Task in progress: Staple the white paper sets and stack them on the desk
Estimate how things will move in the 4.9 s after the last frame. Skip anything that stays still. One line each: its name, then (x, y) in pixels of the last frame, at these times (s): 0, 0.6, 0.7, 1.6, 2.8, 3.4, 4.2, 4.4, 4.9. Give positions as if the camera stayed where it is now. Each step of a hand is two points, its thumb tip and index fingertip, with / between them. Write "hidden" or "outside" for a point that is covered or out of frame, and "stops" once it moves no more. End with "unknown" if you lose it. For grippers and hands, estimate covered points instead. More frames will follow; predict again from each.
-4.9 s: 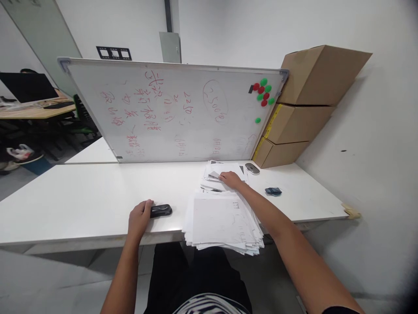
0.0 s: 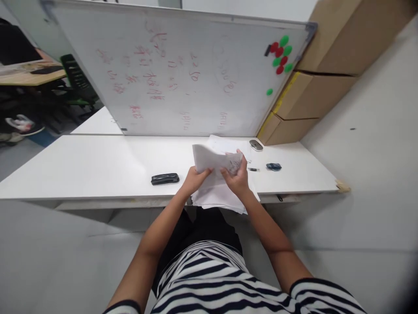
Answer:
black stapler: (165, 179) (165, 179) (165, 179) (175, 181) (176, 181) stops
white paper set with dark sketch: (217, 166) (230, 175) (230, 182) (214, 194) (199, 199) (202, 201) (235, 182) (230, 183) (225, 186)
left hand: (212, 169)/(212, 167) (197, 179)/(193, 163) (190, 181)/(179, 163) (180, 184)/(176, 182) (181, 163)/(185, 162) (174, 165)/(178, 165) (167, 170)/(172, 179) stops
right hand: (222, 170)/(238, 149) (240, 187)/(241, 185) (242, 189)/(243, 187) (230, 192)/(228, 187) (212, 198)/(211, 188) (216, 197)/(216, 188) (250, 188)/(250, 189) (246, 187)/(246, 184) (236, 166)/(237, 155)

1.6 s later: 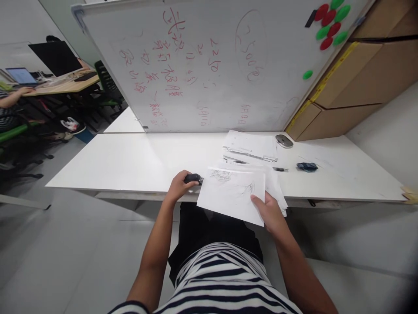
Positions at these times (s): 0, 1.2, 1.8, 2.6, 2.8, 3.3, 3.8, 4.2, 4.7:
white paper set with dark sketch: (232, 194) (217, 198) (219, 201) (256, 183) (251, 183) (245, 186) stops
left hand: (197, 182)/(192, 179) (198, 161)/(202, 159) (191, 162)/(195, 162) (184, 168)/(189, 176) stops
right hand: (251, 195)/(249, 188) (230, 200)/(230, 189) (236, 199)/(235, 188) (276, 192)/(275, 191) (271, 190)/(270, 186) (258, 165)/(260, 152) (254, 155)/(251, 153) (248, 154)/(249, 155) (244, 152)/(245, 142)

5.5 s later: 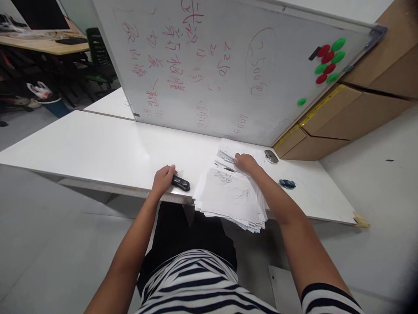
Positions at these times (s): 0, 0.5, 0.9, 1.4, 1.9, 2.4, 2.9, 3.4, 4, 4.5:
single white paper sheet: (238, 153) (238, 153) (238, 152) (235, 154) (213, 183) (206, 145) (246, 153) hidden hidden hidden
white paper set with short text lines: hidden hidden hidden (248, 135) (220, 172) (293, 178) (353, 259) (282, 180) (238, 186) (234, 171)
left hand: (174, 166)/(177, 175) (174, 167)/(177, 174) (174, 166)/(177, 175) (177, 165)/(179, 164) (195, 174)/(185, 183) (193, 143)/(189, 156) (256, 164)/(250, 162) (249, 174)/(245, 169) (226, 178)/(224, 171) (224, 185)/(222, 173)
right hand: (235, 161)/(238, 159) (239, 162)/(237, 162) (238, 158)/(238, 160) (251, 160)/(245, 161) (247, 179)/(236, 182) (301, 195)/(295, 197) (352, 282)/(351, 273) (285, 200)/(280, 194) (248, 192)/(249, 184) (242, 204)/(239, 194)

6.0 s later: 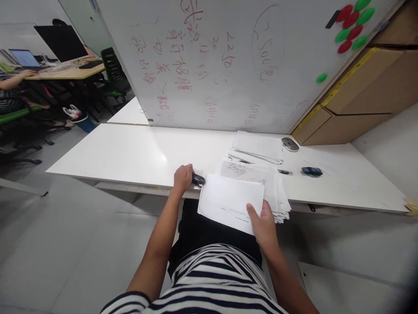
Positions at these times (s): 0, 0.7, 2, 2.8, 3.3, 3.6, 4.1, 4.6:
white paper set with short text lines: (231, 202) (222, 201) (221, 201) (247, 193) (247, 197) (252, 189) (252, 185) (251, 186)
right hand: (248, 203)/(251, 197) (242, 205)/(250, 192) (238, 200)/(248, 187) (269, 195)/(265, 197) (271, 197)/(265, 196) (276, 188)/(276, 184) (262, 163)/(265, 151) (254, 153)/(255, 150)

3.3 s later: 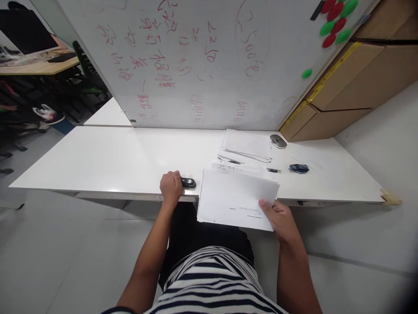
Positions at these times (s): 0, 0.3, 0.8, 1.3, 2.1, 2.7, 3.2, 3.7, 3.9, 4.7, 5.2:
white paper set with short text lines: (237, 199) (242, 191) (242, 187) stops
white paper set with faint box diagram: hidden hidden hidden (243, 144) (244, 142) (244, 142) (243, 141) (234, 127) (231, 153) (241, 179) (241, 186)
left hand: (176, 173)/(180, 180) (175, 173)/(180, 180) (176, 174)/(180, 180) (176, 174)/(179, 181) (176, 175)/(179, 182) (176, 175)/(179, 182) (175, 175)/(179, 181) (181, 174)/(180, 175) (198, 177)/(190, 163) (226, 176)/(213, 170) (221, 177)/(215, 173)
right hand: (259, 201)/(255, 199) (264, 191)/(264, 186) (250, 165)/(253, 152) (243, 153)/(244, 149) (244, 151)/(244, 153) (243, 150)/(244, 153) (244, 147)/(244, 150) (249, 142)/(245, 140) (261, 165)/(255, 164) (246, 191)/(270, 177) (252, 192)/(272, 177)

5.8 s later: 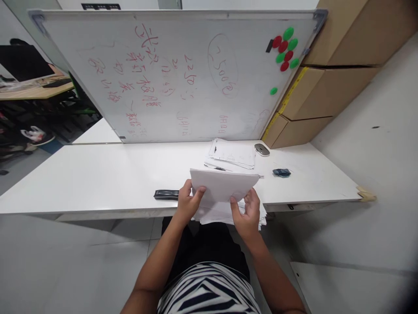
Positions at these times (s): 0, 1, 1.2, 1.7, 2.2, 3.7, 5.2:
white paper set with faint box diagram: (222, 192) (245, 200) (253, 199) (220, 217) (208, 212) (197, 211) (232, 197)
left hand: (203, 187)/(201, 184) (179, 184)/(182, 179) (175, 186)/(174, 192) (172, 186)/(171, 195) (171, 187)/(172, 194) (165, 187)/(170, 193) (171, 179)/(172, 187)
right hand: (231, 200)/(246, 186) (255, 213)/(259, 207) (261, 214)/(265, 209) (239, 213)/(238, 207) (228, 216)/(229, 204) (220, 217)/(216, 207) (255, 203)/(255, 199)

